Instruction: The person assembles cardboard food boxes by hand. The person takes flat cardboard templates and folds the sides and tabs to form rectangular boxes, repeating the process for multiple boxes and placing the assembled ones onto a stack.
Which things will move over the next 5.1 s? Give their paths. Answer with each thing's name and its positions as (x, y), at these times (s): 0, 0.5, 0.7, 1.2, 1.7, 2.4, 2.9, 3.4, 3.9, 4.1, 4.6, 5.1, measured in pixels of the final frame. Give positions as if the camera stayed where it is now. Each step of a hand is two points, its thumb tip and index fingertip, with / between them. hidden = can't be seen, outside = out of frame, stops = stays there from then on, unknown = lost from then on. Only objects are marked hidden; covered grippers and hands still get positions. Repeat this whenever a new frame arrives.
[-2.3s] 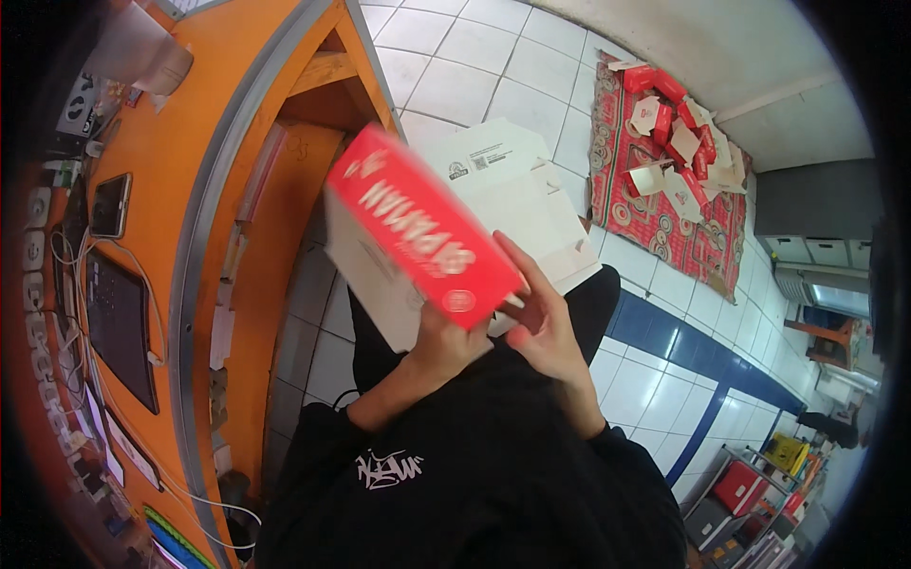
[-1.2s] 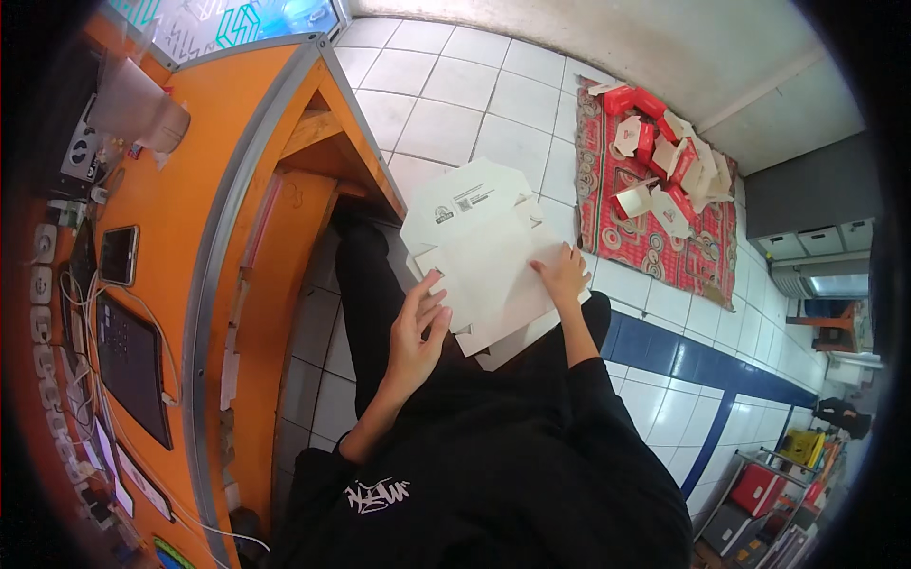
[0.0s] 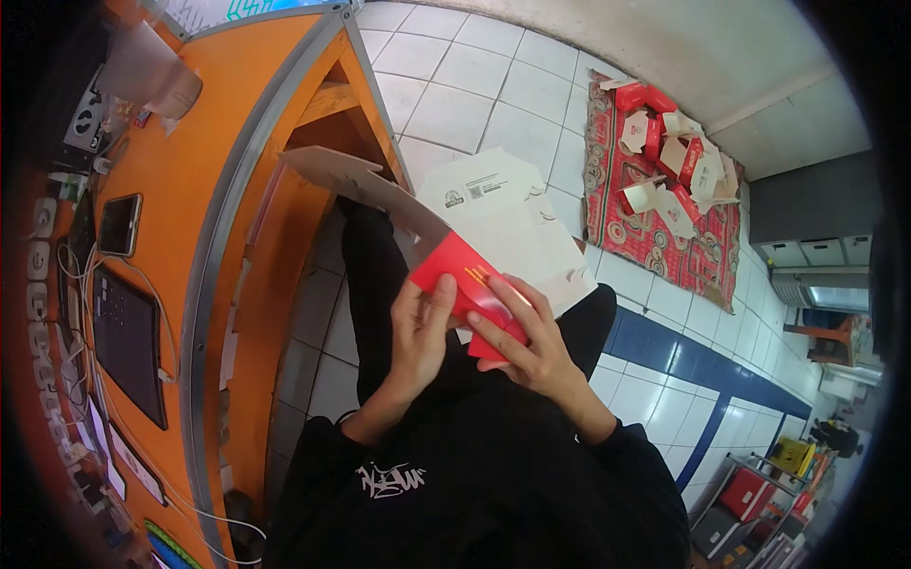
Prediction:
red and white cardboard food box: (448, 270) (459, 281) (453, 282) (483, 346) (504, 325) (477, 339) (486, 363) (485, 366) (487, 372) (485, 371) (432, 278) (422, 259)
left hand: (440, 278)/(452, 257) (446, 294)/(464, 276) (466, 310)/(465, 286) (484, 418)/(489, 401) (464, 356)/(481, 310) (502, 389)/(506, 382) (483, 381)/(493, 383) (496, 384)/(499, 389) (503, 400)/(505, 391) (503, 389)/(505, 366) (411, 267)/(403, 236) (431, 281)/(409, 243)
right hand: (476, 369)/(465, 319) (476, 344)/(463, 308) (472, 343)/(486, 288) (495, 374)/(487, 349) (482, 388)/(492, 337) (515, 363)/(511, 339) (512, 379)/(513, 367) (517, 374)/(515, 361) (509, 392)/(502, 380) (507, 386)/(492, 374) (477, 366)/(508, 314) (473, 317)/(469, 291)

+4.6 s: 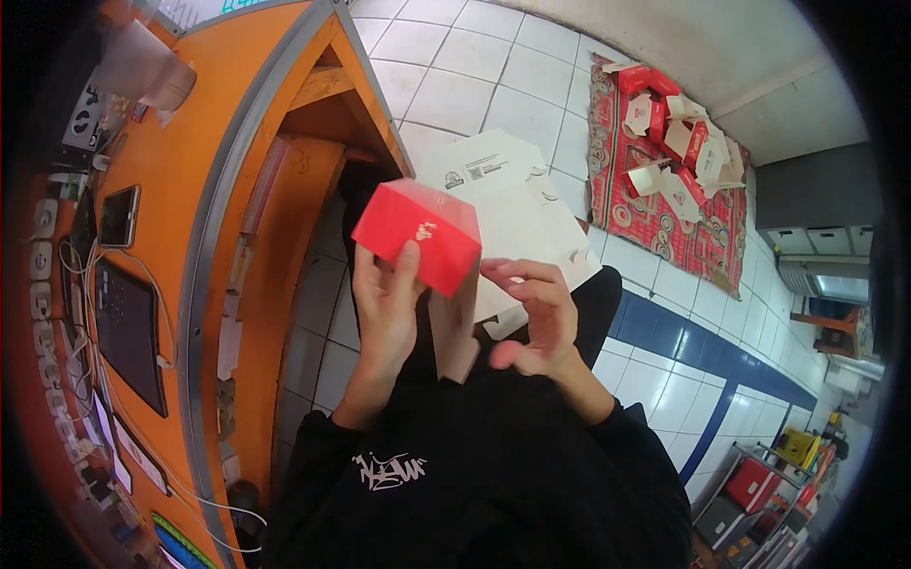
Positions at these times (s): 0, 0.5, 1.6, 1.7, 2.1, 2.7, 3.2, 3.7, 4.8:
red and white cardboard food box: (427, 256) (416, 236) (493, 240) (480, 272) (726, 149) (725, 191) stops
red and white cardboard food box: (515, 213) (515, 213) (515, 213) (515, 213) (515, 213) (545, 207) (473, 222) (441, 235) (497, 322)
left hand: (405, 244)/(396, 214) (425, 258)/(402, 220) (462, 274)/(390, 227) (438, 233)/(404, 193) (487, 243)/(463, 197) (479, 260)/(469, 229) (445, 227)/(446, 220) (423, 237)/(442, 221) (495, 391)/(502, 375)
right hand: (474, 345)/(504, 290) (470, 294)/(464, 267) (547, 294)/(555, 231) (537, 318)/(540, 251) (735, 225)/(725, 217) (571, 240)/(583, 221) (519, 330)/(535, 283) (487, 337)/(474, 296) (506, 356)/(494, 330)

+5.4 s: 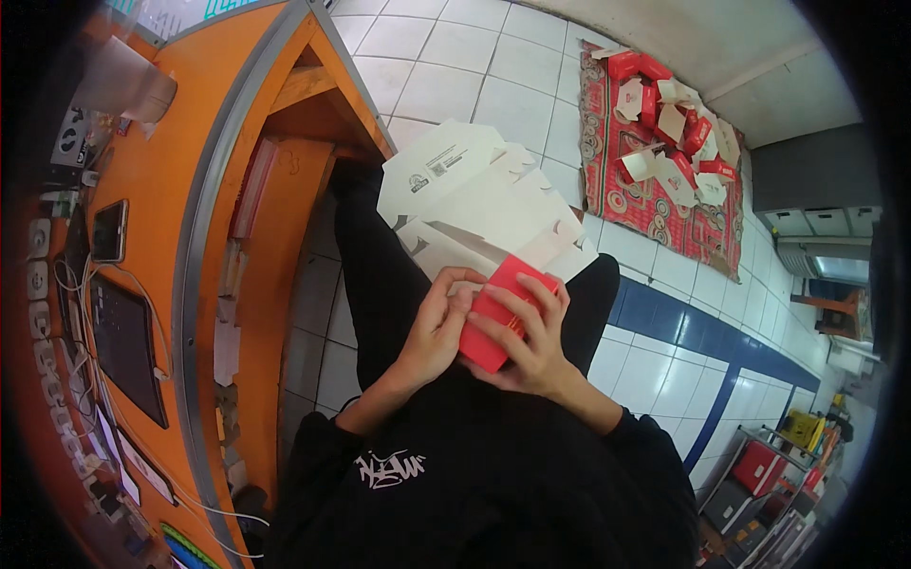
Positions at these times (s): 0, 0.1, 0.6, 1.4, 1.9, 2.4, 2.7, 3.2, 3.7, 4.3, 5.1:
red and white cardboard food box: (501, 302) (506, 280) (534, 271) (514, 325) (464, 232) (433, 246) (430, 245) (425, 228) (522, 259) (696, 140) (696, 140)
red and white cardboard food box: (481, 202) (481, 202) (481, 202) (481, 202) (481, 202) (481, 202) (481, 202) (481, 202) (481, 202) (474, 214) (439, 225)
left hand: (469, 290)/(476, 271) (452, 276)/(485, 268) (502, 335)/(507, 311) (498, 341)/(507, 344) (444, 237)/(450, 220) (450, 263)/(444, 234) (468, 280)/(460, 243) (508, 300)/(505, 266) (435, 232)/(423, 203) (426, 245)/(417, 218) (400, 217)/(404, 205)
right hand: (472, 362)/(476, 316) (498, 339)/(509, 296) (555, 239)/(580, 200) (509, 335)/(498, 313) (467, 308)/(488, 287) (507, 306)/(488, 280) (489, 289)/(483, 262) (530, 309)/(522, 237) (533, 288)/(540, 258) (523, 220)/(554, 190) (464, 322)/(446, 284)

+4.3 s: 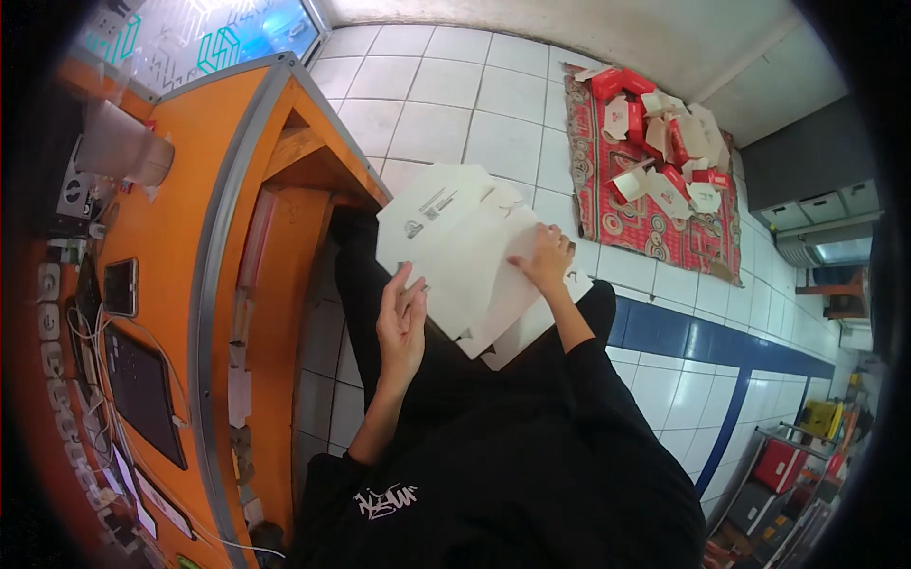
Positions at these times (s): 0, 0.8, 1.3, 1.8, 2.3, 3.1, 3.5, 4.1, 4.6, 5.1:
red and white cardboard food box: (467, 256) (423, 283) (413, 296) (463, 359) (473, 389) (462, 299) (462, 356) (470, 383) (423, 285) (401, 301)
left hand: (419, 294)/(409, 268) (390, 273)/(395, 260) (399, 294)/(408, 271) (471, 390)/(480, 361) (486, 429)/(490, 411) (472, 370)/(467, 349) (475, 372)/(476, 364) (484, 382)/(493, 376) (416, 292)/(413, 286) (430, 322)/(401, 278)
right hand: (516, 256)/(544, 224) (457, 368)/(436, 335) (456, 359)/(436, 326) (486, 334)/(480, 280) (495, 422)/(477, 402) (540, 250)/(588, 213) (514, 347)/(507, 334) (490, 376)/(483, 363) (445, 354)/(458, 321) (471, 348)/(457, 323)

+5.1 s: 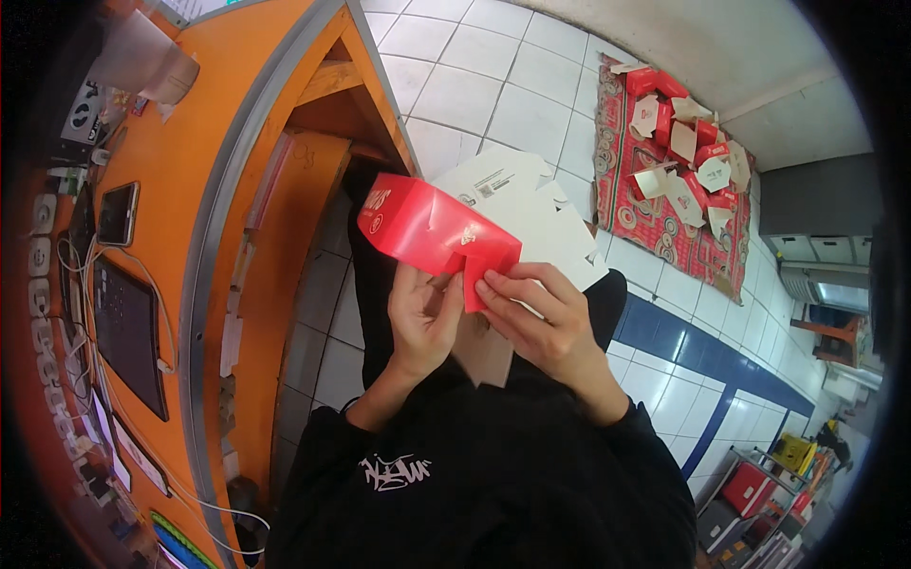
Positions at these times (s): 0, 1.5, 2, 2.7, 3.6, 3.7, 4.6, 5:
red and white cardboard food box: (441, 249) (758, 158) (753, 189) stops
stack of flat cardboard templates: (527, 220) (527, 220) (504, 236) (518, 259) (494, 227) (495, 228) (518, 222) (502, 220)
left hand: (459, 279)/(435, 227) (469, 246)/(449, 204) (468, 262)/(443, 253) (456, 247)/(442, 239) (460, 251)/(473, 252) (463, 254)/(474, 252) (462, 239)/(460, 235) (456, 277)/(434, 259)
right hand: (498, 313)/(492, 283) (753, 223)/(747, 222) (559, 237)/(586, 223) (565, 270)/(567, 260) (539, 247)/(547, 232) (555, 240)/(558, 227) (570, 243)/(578, 227) (552, 282)/(576, 262)

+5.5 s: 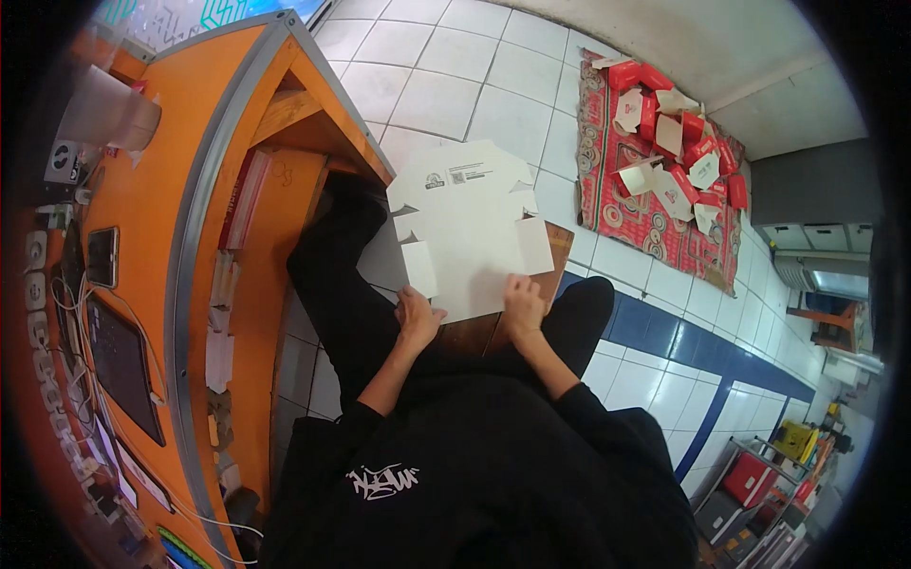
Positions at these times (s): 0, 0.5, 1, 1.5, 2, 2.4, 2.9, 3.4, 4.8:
stack of flat cardboard templates: (467, 230) (473, 231) (467, 238) (466, 236) (466, 237) (470, 239) (468, 243) (473, 238) (460, 255)
left hand: (443, 313)/(413, 291) (427, 310)/(397, 282) (413, 309)/(398, 298) (409, 302)/(392, 288) (410, 299)/(394, 290) (421, 300)/(416, 294) (429, 313)/(436, 285) (450, 306)/(450, 293) (405, 228)/(395, 230)
right hand: (516, 288)/(515, 284) (528, 291)/(534, 277) (520, 308)/(528, 302) (516, 311)/(526, 297) (519, 322)/(520, 300) (510, 313)/(515, 306) (515, 313)/(523, 305) (490, 319)/(490, 299) (513, 241)/(525, 238)

